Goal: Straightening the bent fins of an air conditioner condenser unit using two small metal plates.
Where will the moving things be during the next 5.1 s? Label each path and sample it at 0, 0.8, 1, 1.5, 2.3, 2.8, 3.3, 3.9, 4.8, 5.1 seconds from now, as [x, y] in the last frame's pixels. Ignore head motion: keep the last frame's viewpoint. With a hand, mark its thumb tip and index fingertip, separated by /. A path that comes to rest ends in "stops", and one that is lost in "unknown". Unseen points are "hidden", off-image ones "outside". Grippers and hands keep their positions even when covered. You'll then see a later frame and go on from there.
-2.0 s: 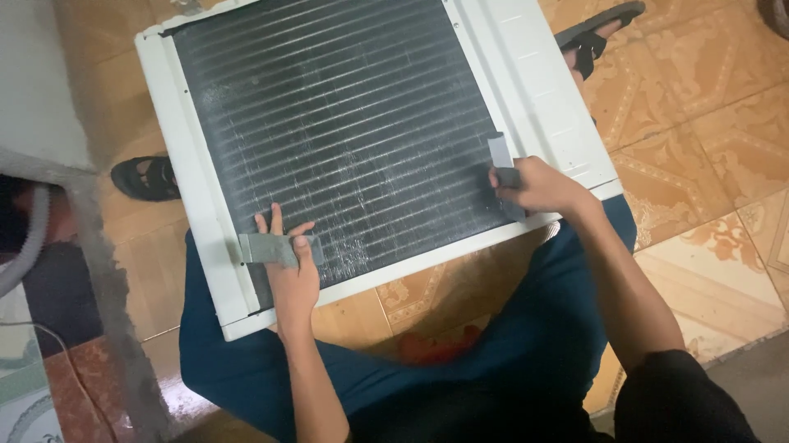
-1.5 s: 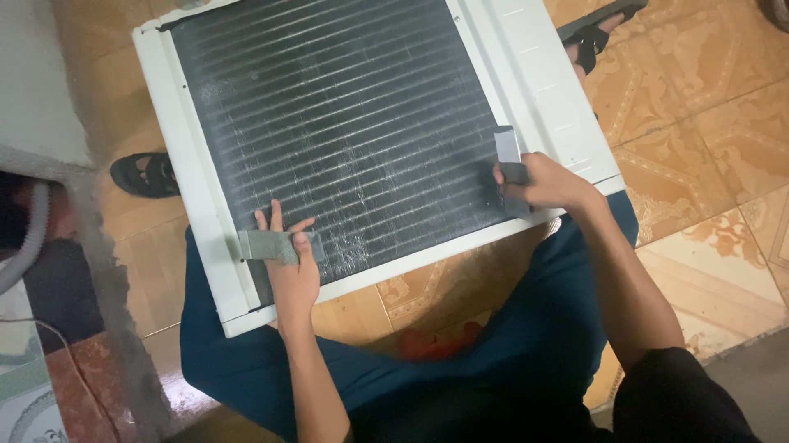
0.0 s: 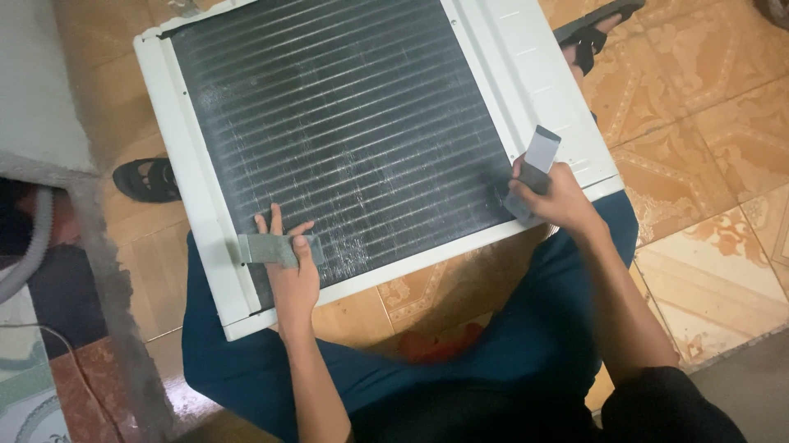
two-tone grey metal plate: [533, 176] [593, 137] [567, 147] [529, 176] [526, 171] [515, 172] [537, 174] [516, 174] [503, 167] [577, 163]
right hand: [512, 188]/[514, 176] [558, 121]/[568, 112] [532, 145]/[542, 137] [511, 183]/[511, 176] [505, 181]/[515, 181] [496, 178]/[505, 180] [516, 182]/[516, 172] [501, 185]/[506, 182] [492, 173]/[498, 172] [550, 150]/[562, 147]

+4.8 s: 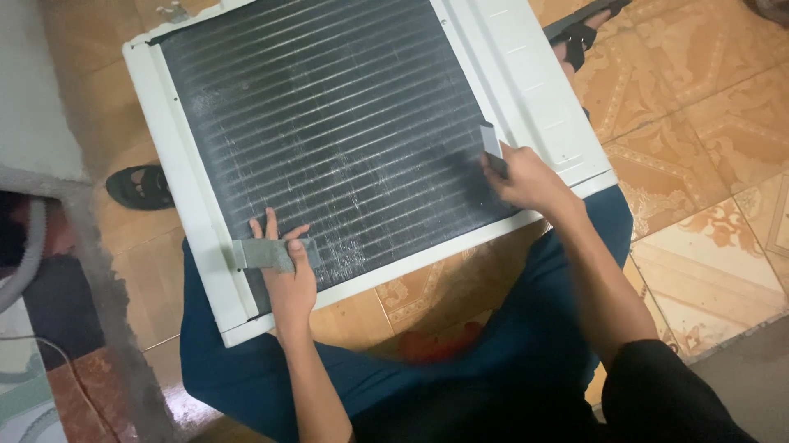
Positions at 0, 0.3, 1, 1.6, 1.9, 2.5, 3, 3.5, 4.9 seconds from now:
greenish-grey metal plate: [275, 253] [273, 254] [274, 252] [284, 268] [289, 262] [289, 265] [293, 263] [297, 267] [294, 270]
two-tone grey metal plate: [496, 162] [568, 157] [526, 177] [405, 237] [409, 233] [400, 229] [395, 233] stops
left hand: [291, 235]/[270, 207] [290, 232]/[267, 208] [292, 232]/[310, 236] [303, 248]/[313, 253] [306, 252]/[315, 250] [300, 256]/[311, 244] [323, 257]/[311, 240] [278, 303]/[295, 231] [328, 268]/[308, 250]
right hand: [484, 169]/[491, 168] [541, 144]/[553, 141] [512, 170]/[533, 166] [398, 242]/[411, 232] [392, 227]/[401, 231] [378, 226]/[388, 228] [385, 258]/[382, 232] [378, 261]/[374, 232] [384, 256]/[379, 236]

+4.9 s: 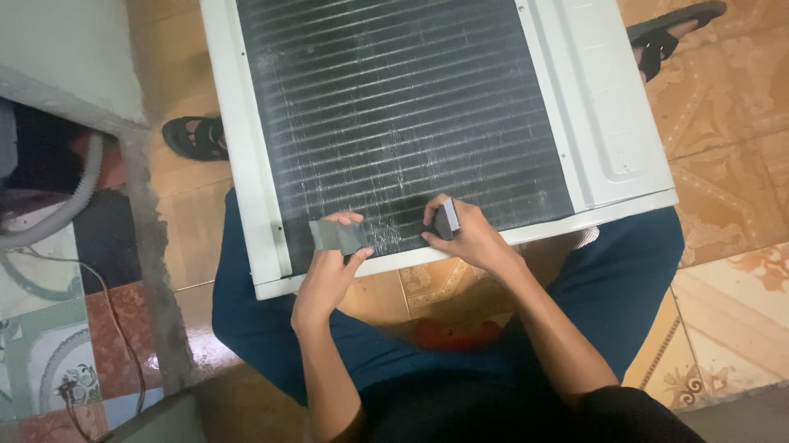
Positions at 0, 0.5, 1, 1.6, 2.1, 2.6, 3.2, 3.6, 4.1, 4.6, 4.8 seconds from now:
greenish-grey metal plate: [340, 236] [328, 182] [316, 130] [313, 134] [321, 131] [330, 133] [325, 150] [338, 156] [321, 147] [327, 163] [327, 187]
left hand: [374, 241]/[355, 220] [361, 204]/[349, 178] [320, 121]/[331, 124] [317, 125]/[325, 119] [319, 137]/[340, 119] [339, 120]/[349, 139] [335, 137]/[350, 162] [341, 141]/[344, 148] [334, 138]/[348, 164] [338, 157]/[352, 183] [338, 175]/[356, 202]
right hand: [428, 239]/[426, 218] [424, 238]/[424, 216] [422, 232]/[430, 211] [424, 234]/[432, 215] [424, 233]/[433, 216] [425, 234]/[433, 216] [426, 235]/[434, 215] [422, 233]/[425, 192] [424, 231]/[423, 197] stops

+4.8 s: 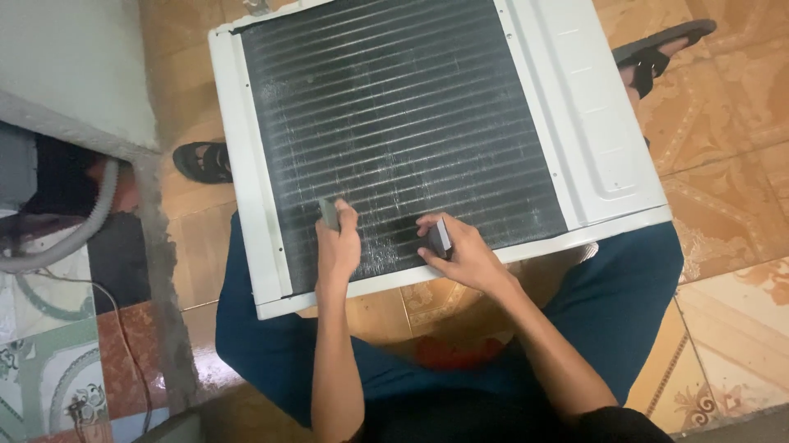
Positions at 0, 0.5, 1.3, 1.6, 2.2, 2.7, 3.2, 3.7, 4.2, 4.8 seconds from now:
greenish-grey metal plate: [329, 214] [330, 253] [328, 264] [333, 260] [357, 262] [330, 255] [339, 255] [342, 256] [346, 257] [350, 255]
two-tone grey metal plate: [439, 239] [442, 236] [442, 235] [440, 236] [440, 240] [465, 247] [450, 237] [462, 216] stops
left hand: [339, 202]/[357, 228] [343, 236]/[358, 261] [332, 251]/[340, 260] [305, 265]/[344, 234] [350, 256]/[374, 225] [339, 242]/[351, 224] [354, 243]/[353, 230] [356, 243]/[364, 238] stops
right hand: [424, 255]/[420, 227] [425, 254]/[422, 231] [426, 252]/[423, 231] [423, 258]/[420, 231] [414, 255]/[423, 241] [438, 226]/[439, 217] [433, 240]/[433, 235] [431, 233]/[438, 224] [449, 214]/[459, 205] [444, 220]/[444, 204]

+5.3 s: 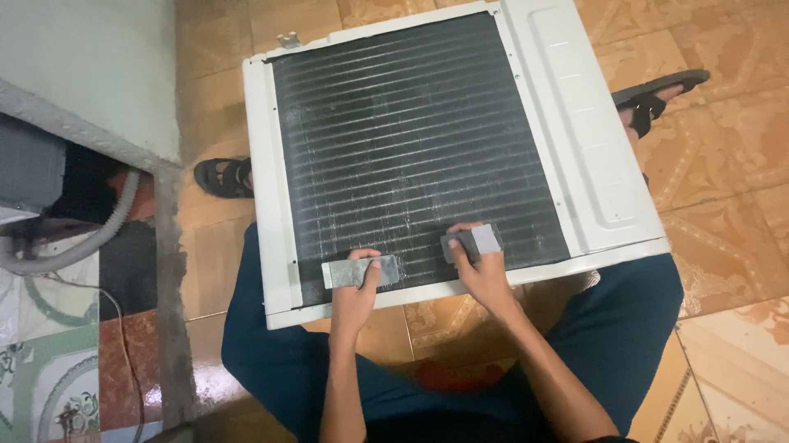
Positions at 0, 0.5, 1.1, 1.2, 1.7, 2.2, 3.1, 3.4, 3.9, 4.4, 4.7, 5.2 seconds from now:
two-tone grey metal plate: [471, 244] [472, 242] [477, 249] [476, 248] [463, 258] [460, 246] [434, 194] [435, 196] [433, 198] [403, 199] [408, 223] [423, 284]
left hand: [374, 265]/[381, 260] [375, 265]/[382, 261] [350, 259]/[373, 254] [359, 260]/[376, 256] [357, 260]/[375, 252] [355, 259]/[374, 250] [359, 258]/[376, 248] stops
right hand: [452, 243]/[451, 233] [457, 240]/[451, 236] [450, 247]/[466, 239] [446, 251]/[467, 240] [433, 275]/[457, 250] [433, 248]/[449, 244] [427, 185]/[423, 182] [427, 187]/[424, 183] [424, 191]/[422, 187] [399, 200]/[395, 188] [404, 222]/[400, 214] [413, 282]/[413, 278]

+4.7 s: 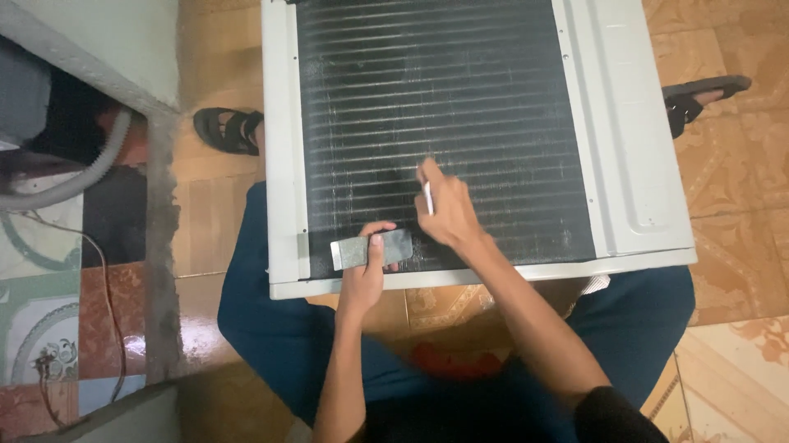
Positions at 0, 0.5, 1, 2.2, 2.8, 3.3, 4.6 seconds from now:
two-tone grey metal plate: [428, 197] [439, 264] [525, 227] [521, 241] [517, 244] [512, 245] [497, 203]
left hand: [377, 233]/[396, 228] [380, 231]/[396, 225] [385, 239]/[381, 214] [396, 239]/[380, 213] stops
right hand: [423, 195]/[420, 186] [429, 261]/[429, 256] [526, 216]/[518, 207] [518, 231]/[512, 225] [510, 232]/[503, 227] [507, 234]/[498, 223] [485, 210]/[483, 192]

